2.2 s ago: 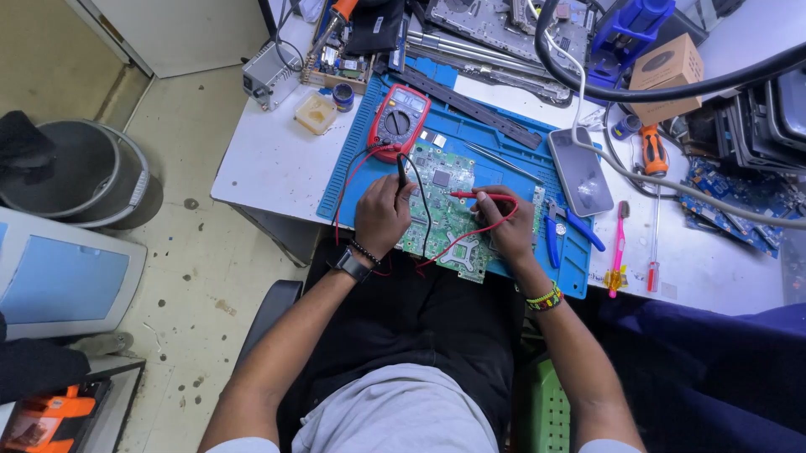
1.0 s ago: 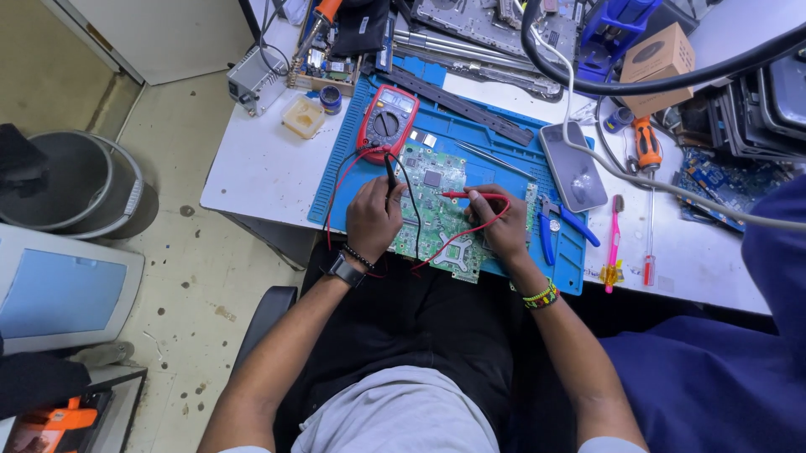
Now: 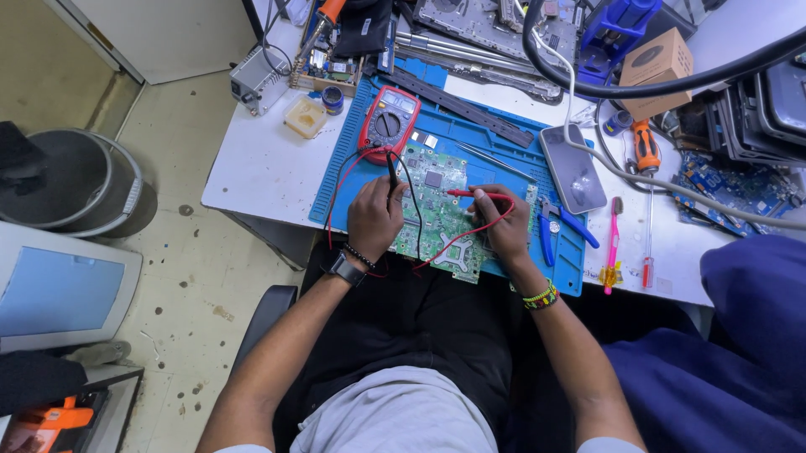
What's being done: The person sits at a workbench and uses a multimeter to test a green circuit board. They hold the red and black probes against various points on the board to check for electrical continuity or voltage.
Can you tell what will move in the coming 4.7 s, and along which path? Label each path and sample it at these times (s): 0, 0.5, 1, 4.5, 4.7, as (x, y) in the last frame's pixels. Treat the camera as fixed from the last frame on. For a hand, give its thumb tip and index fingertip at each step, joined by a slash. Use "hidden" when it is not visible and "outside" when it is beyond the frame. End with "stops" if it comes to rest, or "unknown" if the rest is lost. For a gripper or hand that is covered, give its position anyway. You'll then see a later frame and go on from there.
red multimeter probe: (477, 194) (480, 196) (480, 201) (501, 196) (499, 196)
right hand: (477, 190)/(469, 188) (480, 192)/(472, 191) (479, 195)/(471, 196) (495, 188)/(503, 193) (491, 193)/(496, 186)

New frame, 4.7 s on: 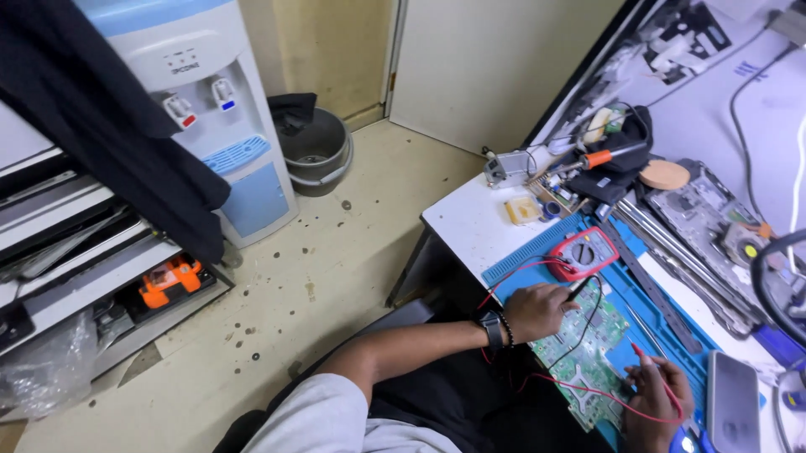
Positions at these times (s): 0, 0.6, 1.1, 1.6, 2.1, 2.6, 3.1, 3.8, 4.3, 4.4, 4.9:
right hand: (644, 359)/(651, 358) (664, 363)/(651, 365) (641, 358)/(633, 365) stops

